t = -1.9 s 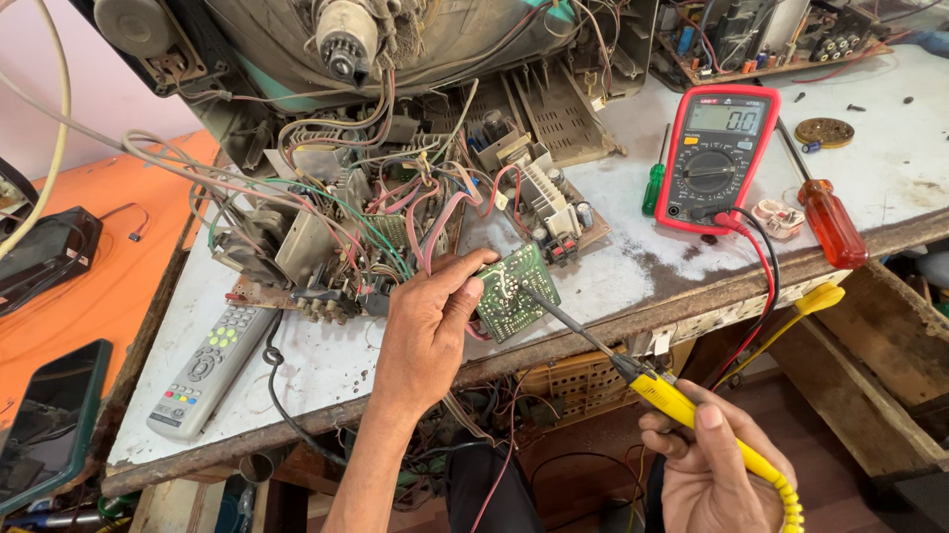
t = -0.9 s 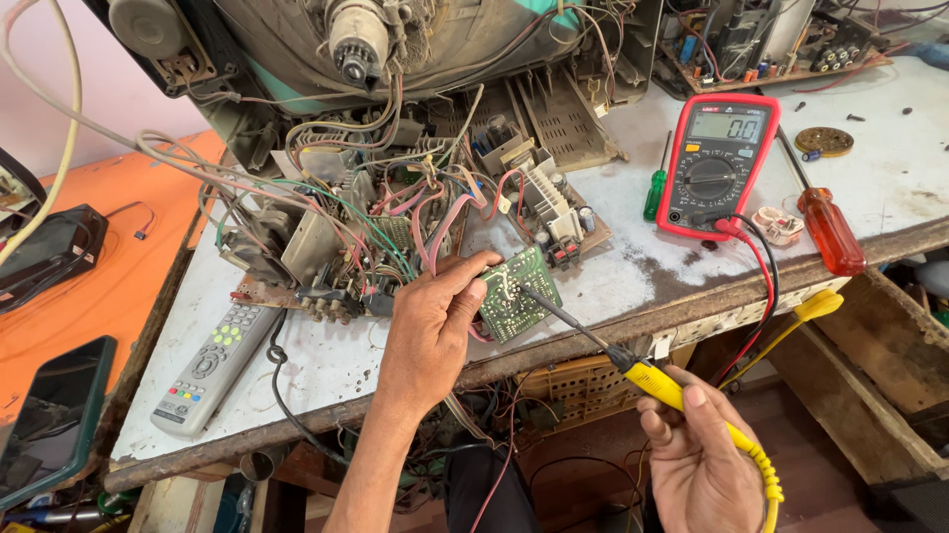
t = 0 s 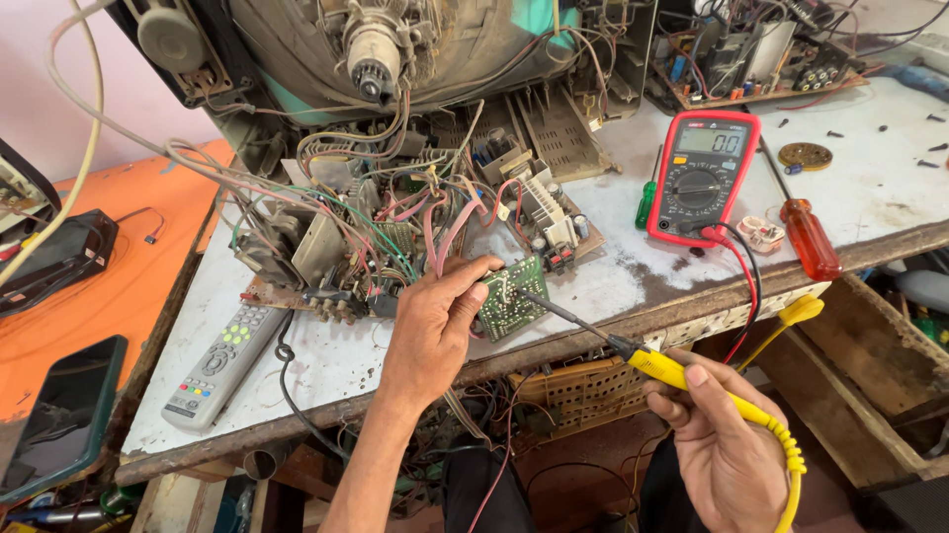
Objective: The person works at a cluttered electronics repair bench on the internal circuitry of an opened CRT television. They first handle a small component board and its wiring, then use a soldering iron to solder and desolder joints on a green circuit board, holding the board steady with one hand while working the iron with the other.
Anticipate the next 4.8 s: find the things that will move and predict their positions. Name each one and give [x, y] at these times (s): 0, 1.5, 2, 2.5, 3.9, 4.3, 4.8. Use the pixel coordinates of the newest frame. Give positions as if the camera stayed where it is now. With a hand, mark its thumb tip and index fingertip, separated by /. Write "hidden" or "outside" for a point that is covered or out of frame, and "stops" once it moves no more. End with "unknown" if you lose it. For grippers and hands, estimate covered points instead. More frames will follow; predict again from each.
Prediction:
yellow soldering iron: [652, 364] outside [872, 152] [926, 226] [658, 357] [666, 333] [703, 361]
left hand: [484, 286]/[496, 259] [472, 303]/[477, 276] [467, 304]/[473, 279] [480, 299]/[486, 272] [483, 301]/[493, 271] [482, 304]/[494, 275] [458, 300]/[474, 269]
right hand: [707, 374]/[677, 354] outside [882, 141]/[879, 143] outside/[914, 237] [713, 361]/[685, 348] [722, 331]/[701, 321] [783, 375]/[752, 352]

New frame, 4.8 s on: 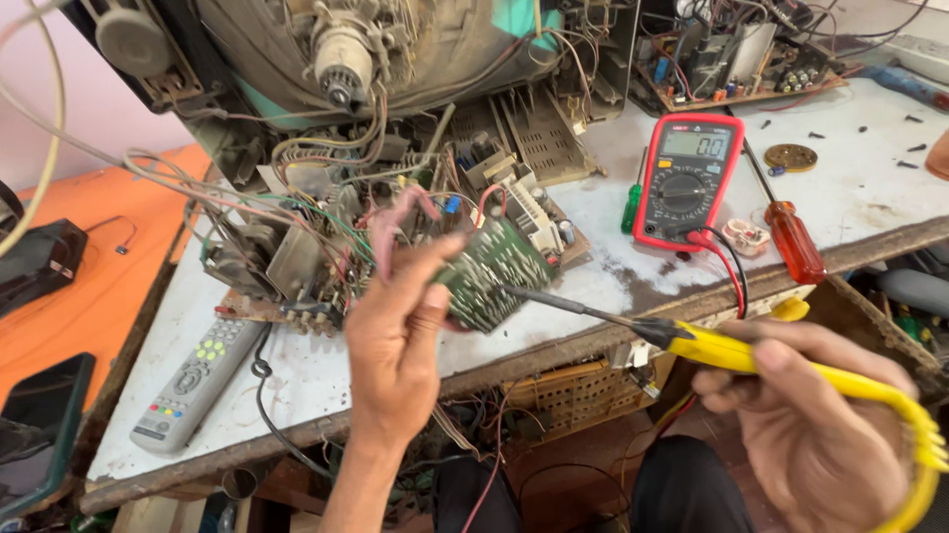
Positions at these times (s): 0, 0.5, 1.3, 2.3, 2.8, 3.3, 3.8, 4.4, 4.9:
small green circuit board: [497, 274] [503, 298] stops
yellow soldering iron: [700, 345] [685, 368] [650, 354] [652, 367] [776, 374] [756, 400] [661, 409] [607, 400] [598, 409]
left hand: [447, 287]/[463, 253] [472, 294]/[487, 265] [470, 295]/[485, 268] [460, 295]/[479, 264] [461, 301]/[490, 259] [460, 284]/[474, 254] [466, 288]/[479, 258] stops
right hand: [783, 356]/[750, 334] [754, 386]/[731, 363] [709, 361]/[679, 349] [711, 373]/[680, 355] [853, 409]/[825, 394] [806, 415]/[767, 393] [717, 432]/[700, 417] [649, 420]/[637, 406] [636, 440]/[628, 421]

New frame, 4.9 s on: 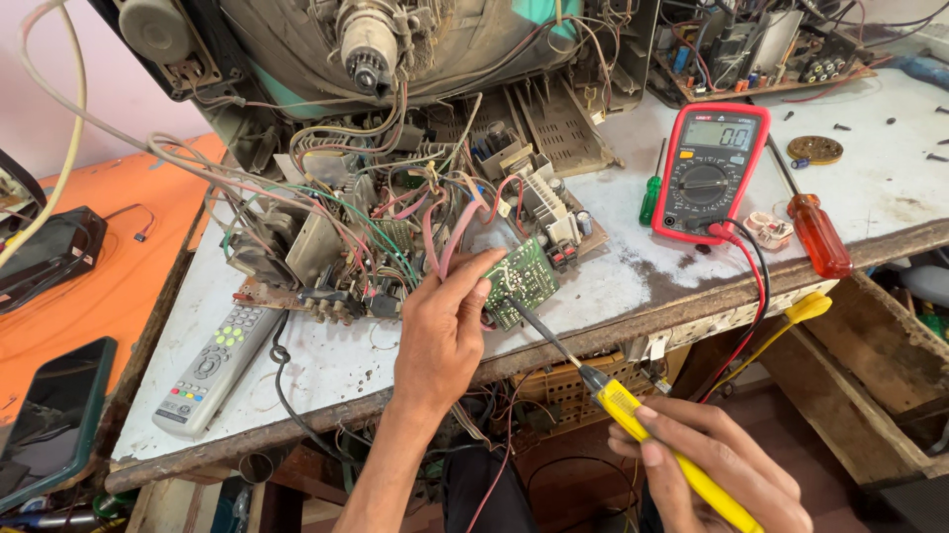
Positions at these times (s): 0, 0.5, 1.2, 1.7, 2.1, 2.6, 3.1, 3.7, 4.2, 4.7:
small green circuit board: [519, 284] [501, 285] [502, 285] [501, 285] [501, 285] [496, 287] [490, 285] [499, 286] stops
yellow soldering iron: [617, 400] [693, 411] [611, 406] [605, 397] [601, 393] [596, 388] [600, 391] [692, 403] [610, 411] [600, 404]
left hand: [486, 282]/[498, 249] [461, 293]/[483, 246] [465, 282]/[478, 251] stops
right hand: [656, 432]/[648, 413] [752, 452]/[740, 417] [653, 432]/[641, 413] [644, 421]/[632, 408] [637, 416]/[628, 400] [630, 415]/[623, 395] [638, 420]/[630, 401] [736, 444]/[736, 417] [651, 440]/[639, 423] [634, 435]/[626, 416]

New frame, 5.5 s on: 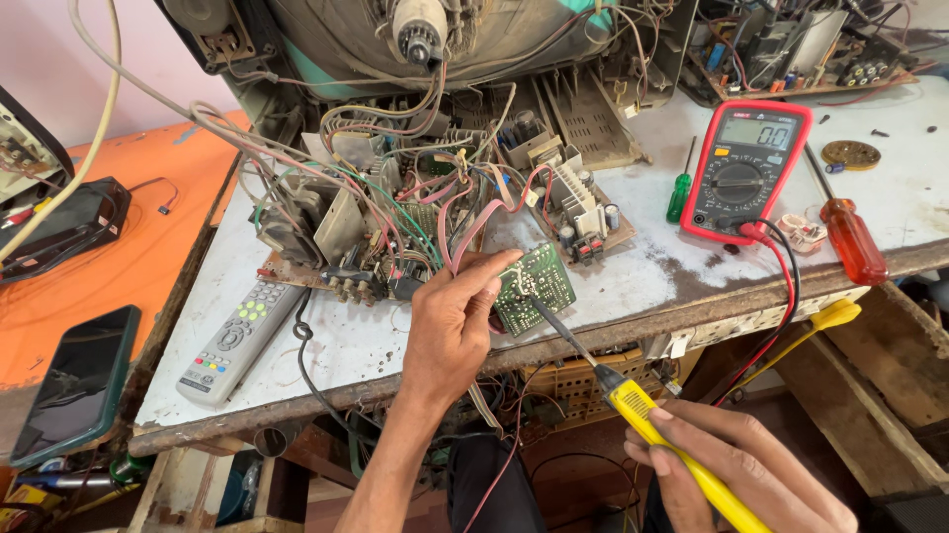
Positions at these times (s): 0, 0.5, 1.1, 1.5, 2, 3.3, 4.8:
yellow soldering iron: [632, 401] [688, 411] [632, 407] [619, 407] [609, 408] [621, 416] [636, 392]
right hand: [669, 439]/[665, 415] [728, 448]/[722, 421] [665, 439]/[662, 414] [653, 440]/[645, 418] [637, 447]/[637, 424] [651, 452]/[652, 431] [684, 407]/[657, 392]

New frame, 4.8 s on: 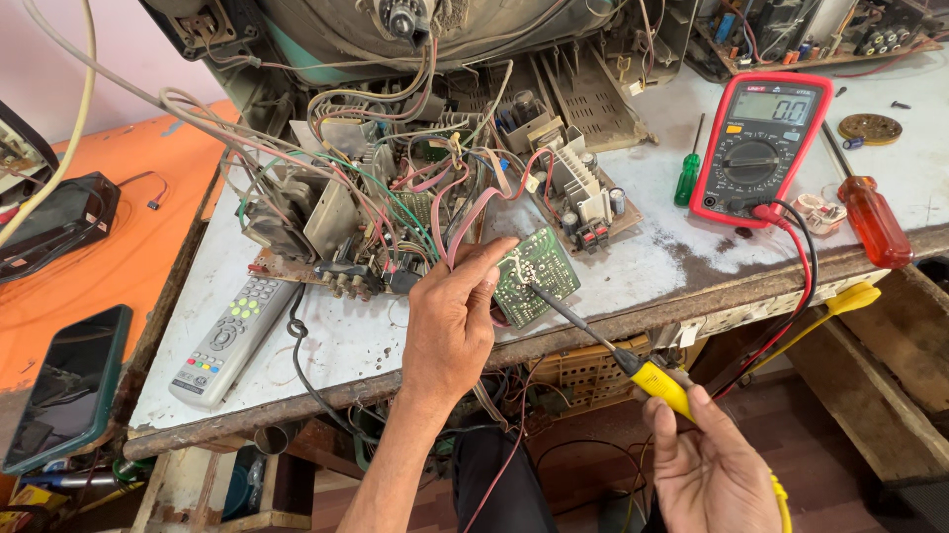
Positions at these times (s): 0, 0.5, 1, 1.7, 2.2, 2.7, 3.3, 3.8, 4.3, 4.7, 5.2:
yellow soldering iron: [654, 381] [644, 387] [758, 390] [703, 398] [654, 389] [630, 397] [628, 394] [628, 392] [697, 409] [735, 415] [633, 399]
left hand: [494, 269]/[512, 238] [494, 270]/[511, 237] [482, 276]/[511, 227] [488, 264]/[506, 234] [489, 264]/[506, 235] [490, 265]/[507, 234] [489, 266]/[506, 235] [490, 268]/[506, 234] [496, 278]/[512, 228] [476, 278]/[500, 237] [482, 271]/[503, 240]
right hand: [705, 395]/[675, 380] [687, 398]/[645, 383] [833, 423]/[789, 392] [775, 430]/[746, 411] [702, 418]/[690, 396] [661, 437]/[657, 413] [659, 432]/[656, 407] [664, 429]/[657, 405] [746, 468]/[746, 427] [788, 465]/[783, 418] [672, 437]/[669, 413]

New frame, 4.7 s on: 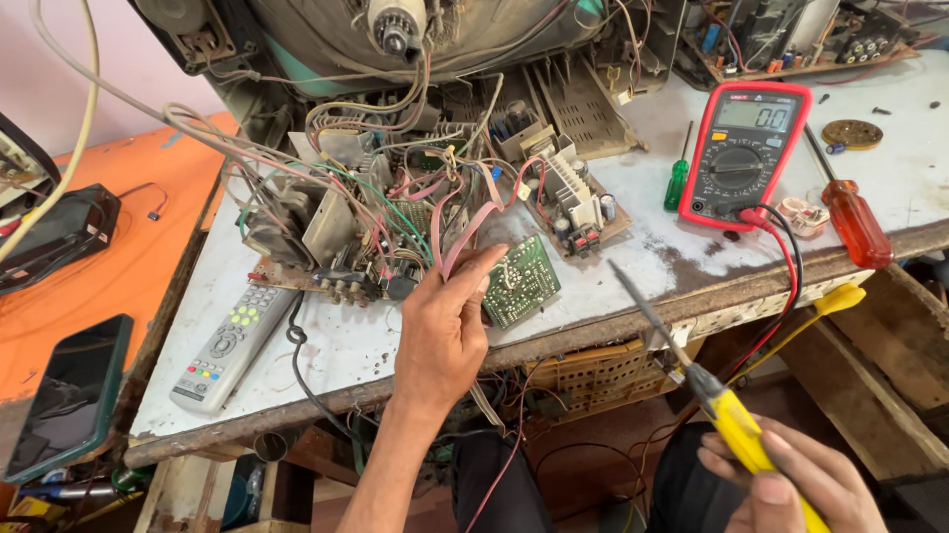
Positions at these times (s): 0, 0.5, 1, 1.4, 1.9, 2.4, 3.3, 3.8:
yellow soldering iron: [731, 416] [631, 403] [624, 398] [624, 397] [625, 399] [622, 400] [706, 415] [621, 402]
right hand: [783, 465]/[778, 419] [669, 439]/[666, 415] [661, 437]/[656, 411] [662, 434]/[657, 409] [667, 439]/[659, 408] [665, 443]/[658, 407] [771, 501]/[770, 438] [663, 448]/[659, 408]

